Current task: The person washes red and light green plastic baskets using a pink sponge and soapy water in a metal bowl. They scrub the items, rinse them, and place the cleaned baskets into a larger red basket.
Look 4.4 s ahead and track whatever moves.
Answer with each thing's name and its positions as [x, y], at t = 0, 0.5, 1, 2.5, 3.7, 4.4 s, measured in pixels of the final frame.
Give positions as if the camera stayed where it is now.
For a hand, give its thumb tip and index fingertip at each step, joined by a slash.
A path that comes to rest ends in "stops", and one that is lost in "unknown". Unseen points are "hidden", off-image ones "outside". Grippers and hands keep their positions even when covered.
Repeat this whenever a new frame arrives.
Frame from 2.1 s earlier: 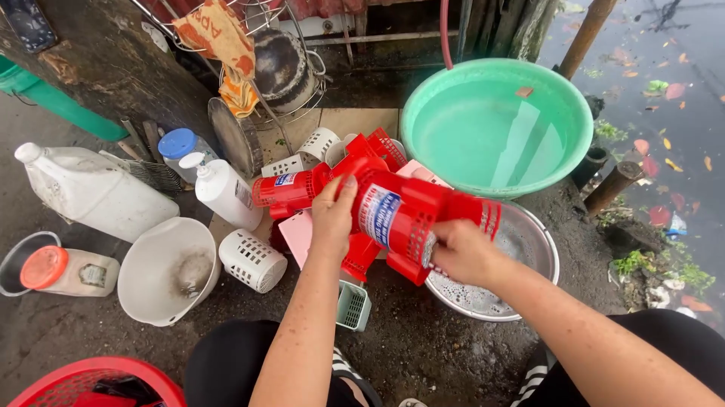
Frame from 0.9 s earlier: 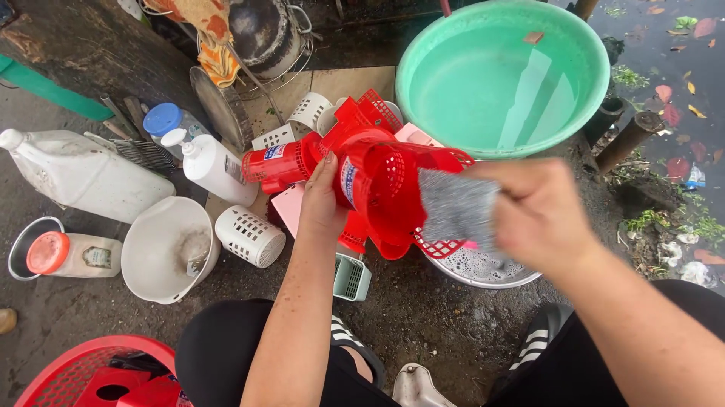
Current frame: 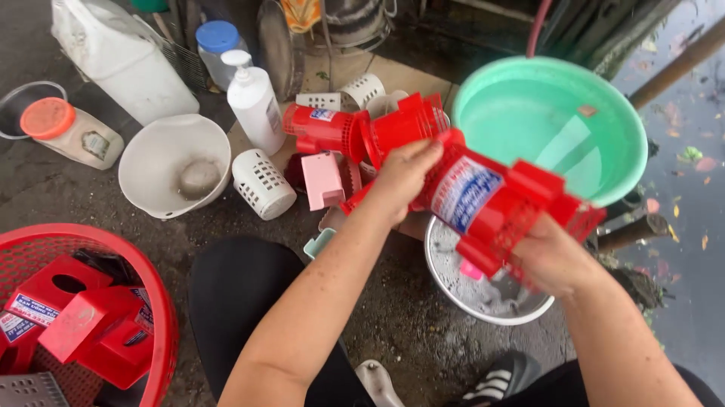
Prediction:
red plastic utensil holder with label: [493, 209] [510, 212] [505, 232] [478, 219] [455, 253] [486, 245]
left hand: [452, 142]/[450, 139] [468, 157]/[481, 162] [465, 160]/[472, 172] [444, 167]/[450, 177] [468, 222]/[422, 225] [511, 244]/[485, 223]
right hand: [472, 227]/[469, 222] [446, 227]/[443, 210] [463, 230]/[462, 202] [459, 247]/[458, 215] [461, 283]/[454, 266] [456, 274]/[461, 264]

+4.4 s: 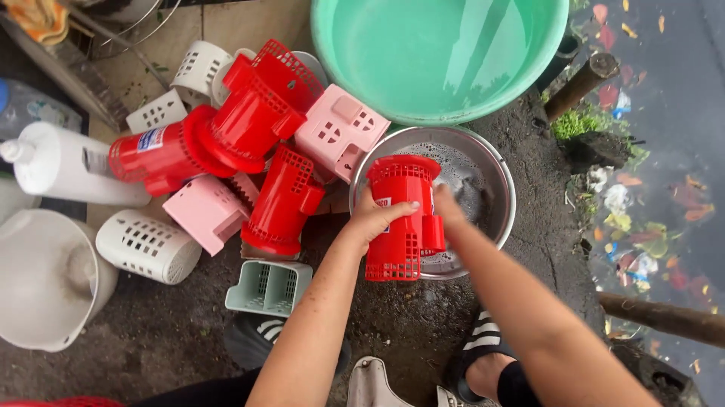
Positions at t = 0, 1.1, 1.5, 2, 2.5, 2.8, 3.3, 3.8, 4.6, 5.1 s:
red plastic utensil holder with label: [401, 217] [411, 208] [412, 198] [434, 200] [424, 195] [426, 195] [417, 191] [423, 188] [422, 188] [417, 187]
pink scrubbing sponge brush: hidden [435, 146] [448, 189] [449, 131] [456, 151] [458, 151] [440, 137] [459, 161] [436, 150] [416, 129]
left hand: [424, 209]/[393, 185] [437, 188]/[396, 167] [439, 177]/[396, 163] [449, 189]/[408, 150] [444, 195]/[399, 158] [443, 211]/[406, 155] [439, 214]/[398, 171] [434, 210]/[404, 161] [433, 209]/[408, 158] [437, 214]/[414, 161]
right hand: [402, 235]/[405, 219] [434, 183]/[433, 159] [441, 211]/[448, 194] [449, 169]/[453, 142] [446, 195]/[456, 163] [454, 197]/[462, 165] [447, 188]/[438, 160] [461, 206]/[470, 175] [441, 193]/[445, 165] [436, 176]/[424, 149]

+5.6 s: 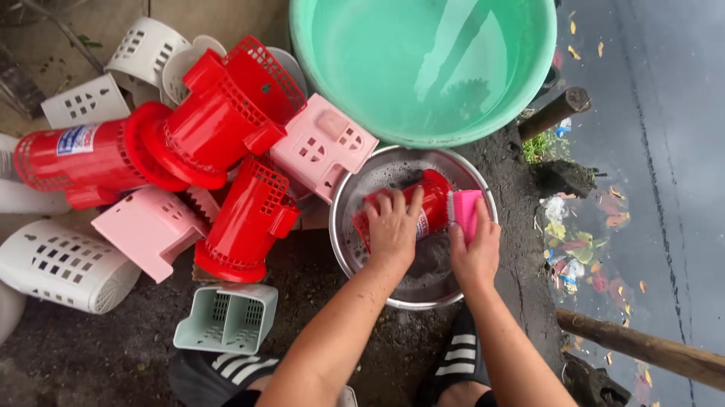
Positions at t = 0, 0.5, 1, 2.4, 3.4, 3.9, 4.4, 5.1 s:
red plastic utensil holder with label: [408, 210] [416, 217] [413, 221] [409, 227] [427, 241] [423, 233] [416, 222] [410, 217]
pink scrubbing sponge brush: [466, 213] [448, 194] [454, 193] [447, 216] [474, 232] [455, 195] [460, 196] [433, 181]
left hand: [409, 239]/[419, 188] [428, 246]/[412, 188] [424, 228]/[426, 192] [399, 244]/[421, 209] [421, 246]/[435, 213] [412, 258]/[432, 218] [402, 212]/[382, 192] [388, 195]/[390, 193]
right hand: [455, 228]/[481, 199] [444, 219]/[441, 188] [448, 218]/[446, 187] [438, 236]/[442, 211] [464, 235]/[481, 210] [444, 219]/[450, 195] [450, 219]/[460, 188] [436, 207]/[434, 178]

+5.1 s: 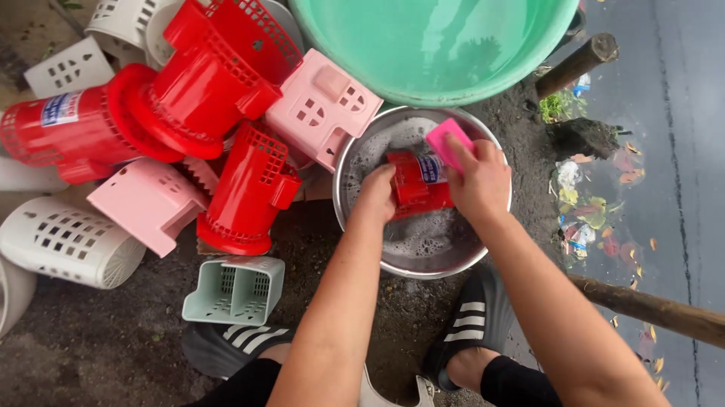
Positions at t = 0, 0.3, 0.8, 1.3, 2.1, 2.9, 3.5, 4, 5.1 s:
red plastic utensil holder with label: [421, 183] [424, 169] [421, 170] [415, 175] [434, 174] [422, 183] [405, 195] [408, 189] [410, 179]
silver scouring pad: hidden hidden hidden hidden hidden hidden hidden [448, 202] [462, 197]
pink scrubbing sponge brush: [449, 142] [463, 175] [405, 213] [422, 178] [432, 232] stops
left hand: [399, 159]/[401, 158] [422, 172]/[405, 198] [368, 175]/[400, 184] [372, 170]/[399, 179] [438, 203]/[418, 134] [400, 177]/[414, 203] [366, 195]/[400, 213] [369, 201]/[404, 210] [378, 197]/[392, 209]
right hand: [450, 172]/[449, 140] [448, 193]/[480, 165] [409, 241]/[402, 210] [426, 207]/[430, 182] [451, 189]/[456, 173] [443, 201]/[445, 196] [463, 207]/[461, 207] [442, 217]/[454, 205] [453, 166]/[461, 172]

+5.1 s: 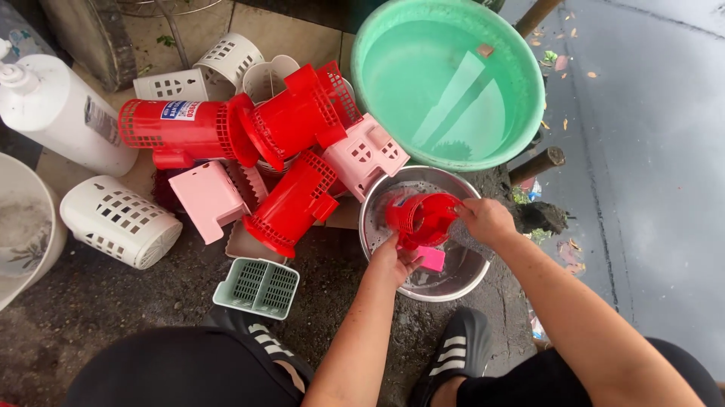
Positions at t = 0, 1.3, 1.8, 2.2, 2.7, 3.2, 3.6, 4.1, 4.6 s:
red plastic utensil holder with label: [423, 218] [399, 225] [370, 226] [369, 220] [369, 220] [374, 222] [387, 223] [386, 225] [369, 229]
silver scouring pad: [463, 234] [441, 268] [393, 281] [409, 265] [411, 270] [397, 271] [417, 264] [407, 257] [447, 254]
left hand: [396, 228]/[405, 241] [360, 230]/[398, 224] [347, 230]/[378, 221] [350, 229]/[382, 236] [362, 237]/[382, 240] [363, 240]/[379, 241] [378, 242]/[393, 253] [376, 242]/[391, 253] [343, 240]/[366, 259]
right hand: [459, 209]/[463, 216] [450, 284]/[447, 265] [413, 285]/[394, 277] [413, 273]/[409, 247] [414, 270]/[401, 250] [405, 283]/[405, 277] [413, 269]/[423, 252] [399, 263]/[414, 262] [442, 248]/[444, 238]

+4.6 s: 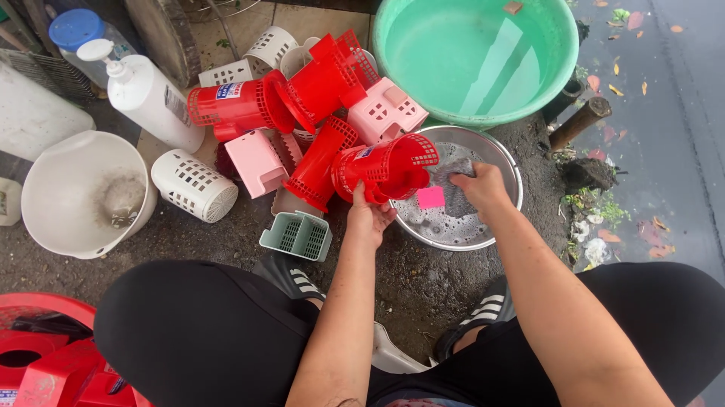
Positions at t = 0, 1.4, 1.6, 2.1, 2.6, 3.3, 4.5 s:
red plastic utensil holder with label: [383, 168] [376, 175] [376, 171] [397, 130] [404, 141] [404, 149] [410, 146]
silver scouring pad: [455, 187] [419, 197] [409, 200] [435, 165] [440, 187] [430, 191] hidden
left hand: [359, 178]/[382, 197] [348, 174]/[376, 177] [351, 176]/[380, 181] [362, 159]/[377, 176] [356, 159]/[366, 164] [356, 169]/[364, 173] [374, 161]/[409, 170]
right hand: [449, 180]/[454, 173] [425, 205]/[412, 189] [424, 212]/[407, 179] [410, 161]/[419, 159] [432, 192]/[439, 193] [425, 199]/[423, 194] [420, 201]/[415, 203]

